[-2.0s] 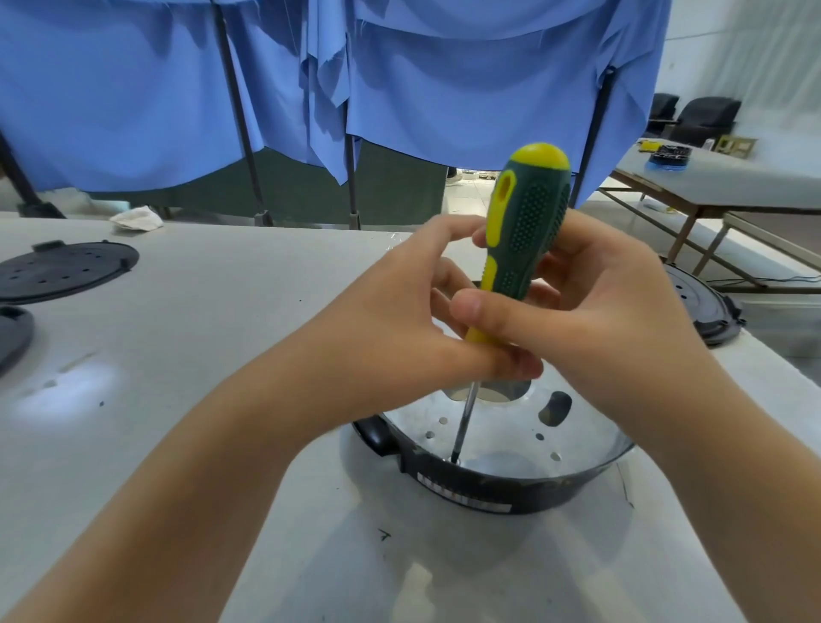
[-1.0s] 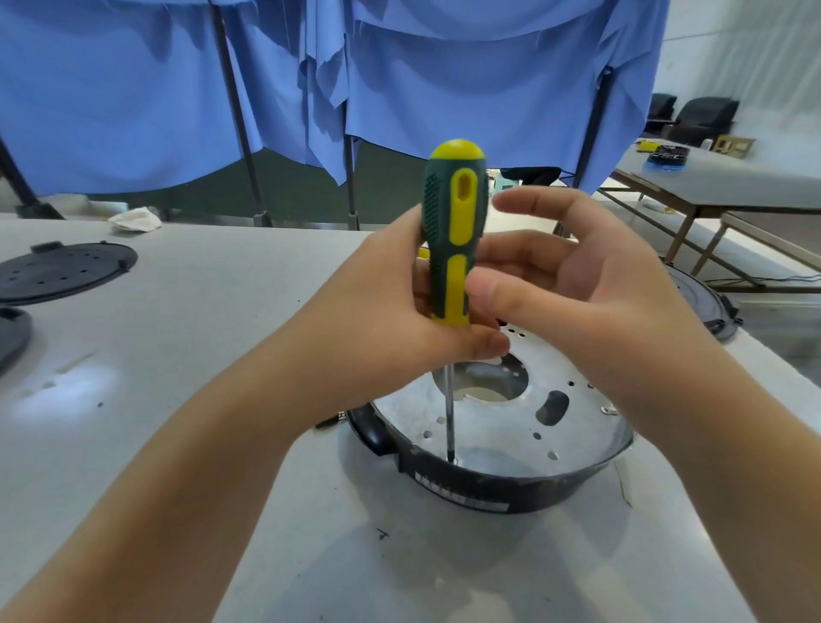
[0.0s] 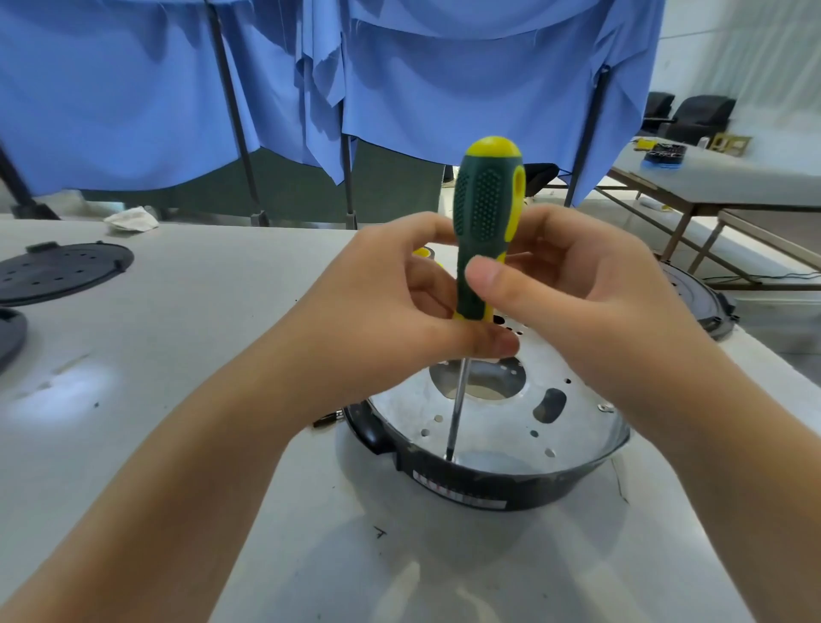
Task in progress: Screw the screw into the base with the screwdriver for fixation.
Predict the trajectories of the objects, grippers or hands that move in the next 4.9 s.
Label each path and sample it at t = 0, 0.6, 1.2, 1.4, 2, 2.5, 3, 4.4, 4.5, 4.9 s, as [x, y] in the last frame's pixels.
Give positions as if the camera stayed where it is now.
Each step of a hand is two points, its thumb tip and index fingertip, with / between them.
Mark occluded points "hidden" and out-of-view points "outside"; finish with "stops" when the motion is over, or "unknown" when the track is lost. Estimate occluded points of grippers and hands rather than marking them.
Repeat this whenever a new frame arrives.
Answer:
green and yellow screwdriver: [477, 280] [482, 283] [518, 286] [535, 288] [514, 293] [518, 295] [520, 298] [505, 289] [510, 293] [512, 292]
left hand: [515, 356]/[507, 254] [447, 367]/[464, 303] [438, 360]/[394, 300] [436, 362]/[393, 304] [436, 360]/[394, 308] [436, 361]/[396, 309] [436, 363]/[395, 314] [435, 361]/[394, 315] [436, 360]/[394, 316] [410, 342]/[394, 317]
right hand: [456, 271]/[460, 232] [475, 285]/[497, 150] [525, 218]/[519, 144] [497, 232]/[552, 157] [533, 211]/[514, 141] [537, 206]/[508, 145] [522, 197]/[514, 145] [499, 229]/[514, 149] [481, 235]/[539, 156] [512, 218]/[528, 158]

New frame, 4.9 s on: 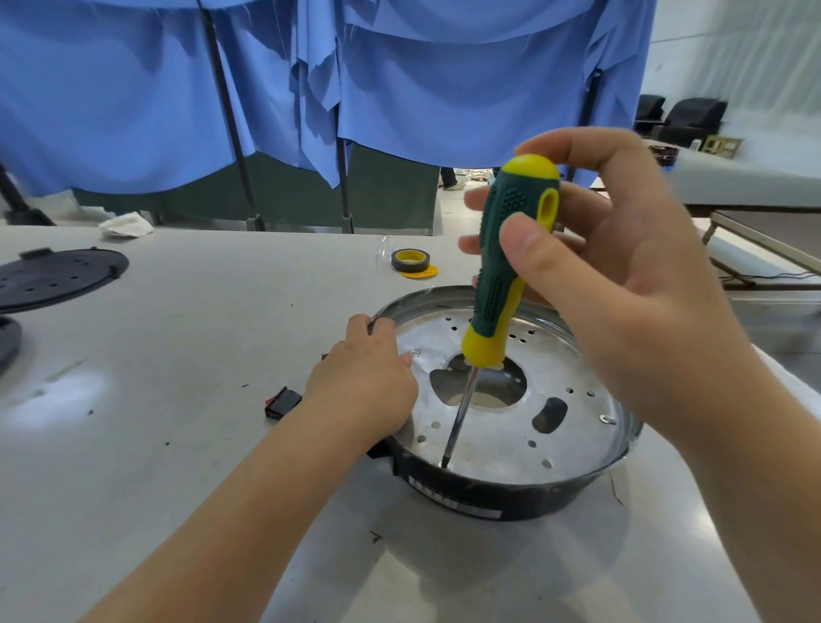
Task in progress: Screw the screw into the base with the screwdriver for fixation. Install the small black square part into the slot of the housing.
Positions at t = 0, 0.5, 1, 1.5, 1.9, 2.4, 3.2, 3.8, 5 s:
green and yellow screwdriver: [495, 301] [507, 298] [724, 243] [667, 345] [675, 340] [678, 372] [657, 432] stops
round black housing with metal plate: [499, 403] [504, 405] [504, 404] [505, 393] [501, 395] [489, 386] [477, 352] [483, 268] [488, 372]
left hand: [405, 346]/[389, 321] [407, 346]/[390, 318] [437, 348]/[413, 299] [593, 513]/[574, 379] [556, 496]/[577, 395] [523, 477]/[514, 475] [502, 382]/[498, 372] [441, 230]/[435, 208] [412, 269]/[410, 255]
right hand: [500, 225]/[515, 166] [501, 230]/[537, 171] [714, 84]/[729, 62] [580, 284]/[592, 263] [576, 278]/[583, 253] [584, 308]/[590, 287] [572, 359]/[578, 330] [544, 336]/[554, 251] [590, 301]/[598, 318]

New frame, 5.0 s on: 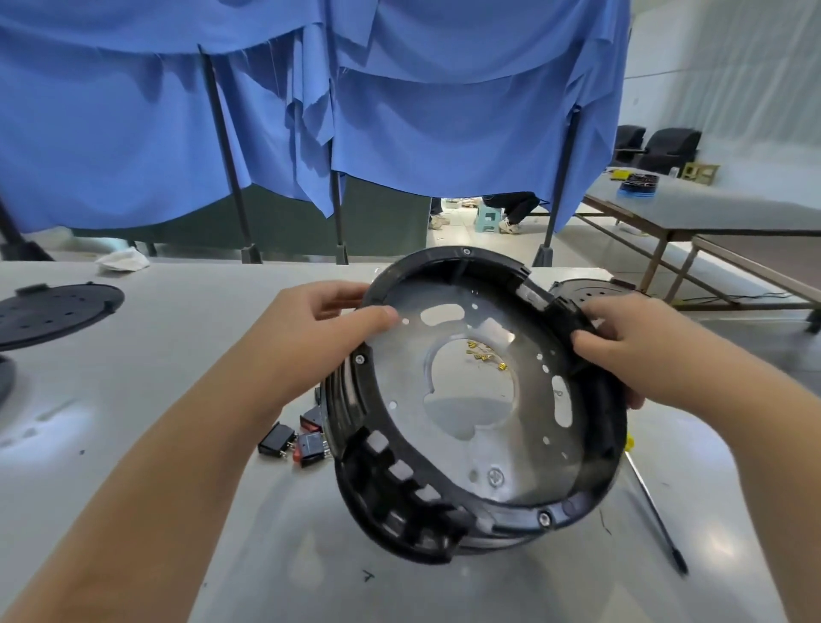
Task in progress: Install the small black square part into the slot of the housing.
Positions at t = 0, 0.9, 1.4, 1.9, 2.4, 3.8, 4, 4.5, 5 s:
round black housing with metal plate: [475, 405] [480, 467] [461, 431] [456, 432] [461, 427] stops
small black and red rocker switch: [309, 448] [309, 448] [309, 448] [309, 448] [307, 447] [392, 490] [392, 489] [398, 490] [399, 500]
left hand: [399, 308]/[398, 294] [379, 376]/[404, 376] [388, 359]/[382, 334] [349, 341]/[364, 340] [325, 426]/[313, 406] [397, 512]/[404, 474] [398, 510]/[399, 476] [408, 510]/[402, 472] [421, 526]/[411, 479]
right hand: [571, 333]/[579, 349] [564, 386]/[574, 397] [534, 354]/[555, 383] [447, 383]/[445, 344] [427, 485]/[435, 462] stops

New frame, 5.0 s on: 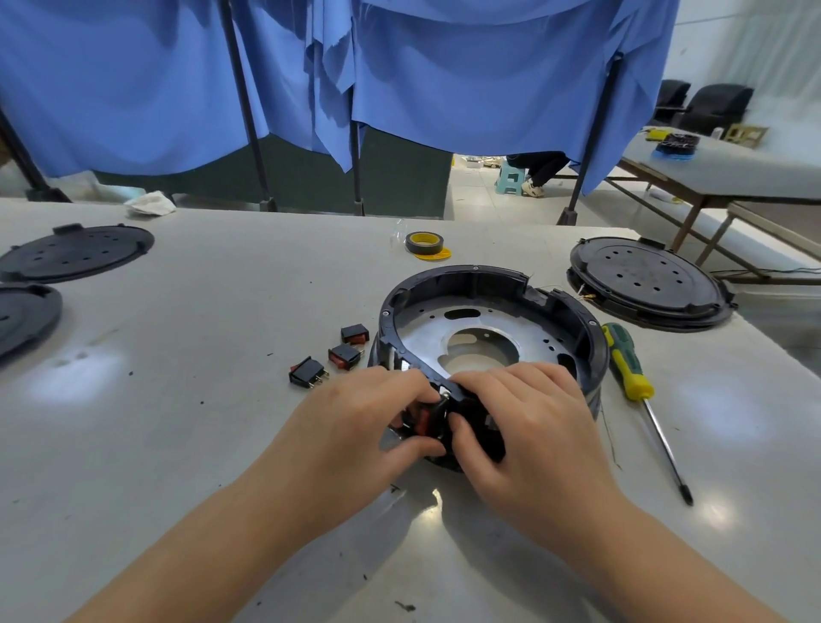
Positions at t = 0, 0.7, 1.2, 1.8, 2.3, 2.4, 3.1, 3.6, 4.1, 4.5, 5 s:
round black housing with metal plate: [490, 362] [483, 365] [477, 366] [485, 375] [478, 378] [478, 379] [479, 374] [481, 372] [480, 374] [480, 376] [482, 369]
small black and red rocker switch: [428, 419] [425, 407] [429, 408] [441, 419] [447, 427] [450, 429] [464, 424] [465, 421] [466, 425] [464, 427] [467, 415]
left hand: [448, 442]/[438, 405] [446, 438]/[410, 407] [450, 438]/[417, 429] [430, 416]/[423, 349] [431, 430]/[426, 383] [434, 430]/[431, 386] [452, 412]/[438, 384] [454, 425]/[439, 380] [450, 419]/[436, 386] [450, 416]/[436, 386] [381, 349]/[382, 335]
right hand: [457, 415]/[458, 396] [439, 416]/[452, 395] [438, 401]/[449, 389] [448, 404]/[444, 394] [452, 437]/[451, 361] [457, 435]/[455, 366] [474, 418]/[458, 392] [469, 437]/[458, 392] [474, 433]/[458, 385] [474, 417]/[467, 387] [478, 405]/[465, 383]

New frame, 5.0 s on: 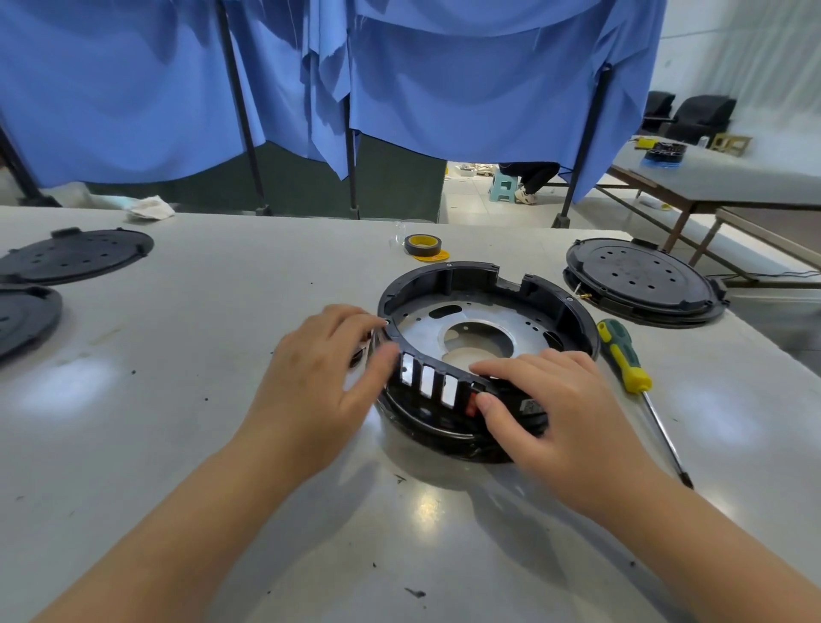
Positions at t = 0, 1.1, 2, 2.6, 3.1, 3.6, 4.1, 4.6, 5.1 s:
small black and red rocker switch: [472, 403] [473, 403] [473, 403] [473, 403] [475, 406] [491, 424] stops
small black and red rocker switch: hidden [329, 362] [421, 390] [436, 397] [450, 400] [463, 413] [462, 411] [459, 410] [456, 410]
left hand: [386, 341]/[386, 329] [353, 370]/[351, 333] [446, 399]/[454, 377] [433, 410]/[467, 377] [453, 422]/[459, 381] [480, 446]/[459, 389] [482, 439]/[461, 390] [462, 429]/[467, 376] [462, 426]/[465, 377]
right hand: [482, 394]/[468, 374] [483, 394]/[467, 375] [482, 396]/[466, 375] [481, 395]/[467, 376] [484, 398]/[469, 380] [490, 405]/[479, 394] [461, 424]/[466, 400] [461, 419]/[461, 382] [460, 417]/[458, 402]

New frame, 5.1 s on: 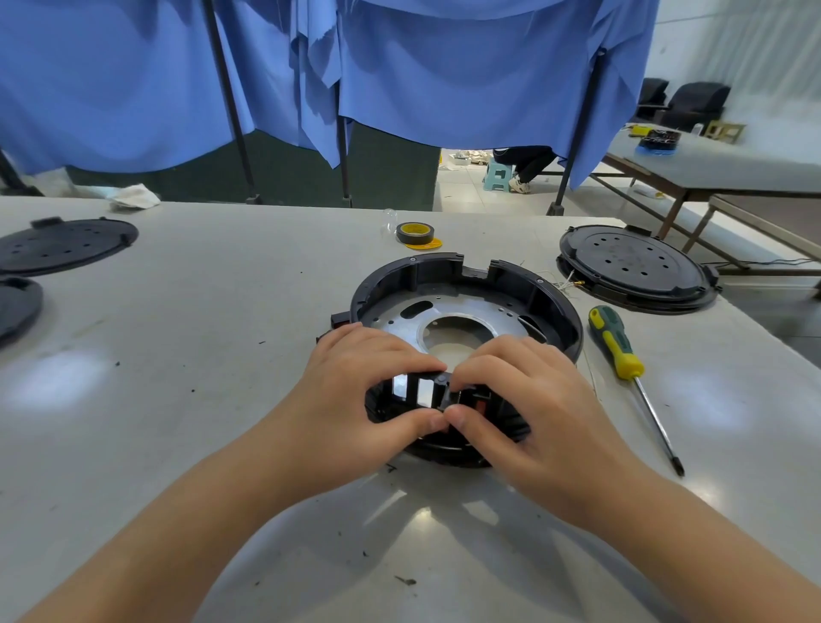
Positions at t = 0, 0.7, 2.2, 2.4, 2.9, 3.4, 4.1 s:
left hand: [452, 413]/[456, 364] [446, 398]/[452, 363] [435, 410]/[446, 374] [436, 402]/[446, 373] [447, 387]/[451, 369] [445, 385]/[447, 369] [353, 331]/[362, 303]
right hand: [451, 405]/[449, 390] [455, 405]/[451, 372] [461, 417]/[447, 370] [460, 409]/[450, 371] [466, 392]/[452, 363] [457, 392]/[452, 374] [464, 385]/[465, 366]

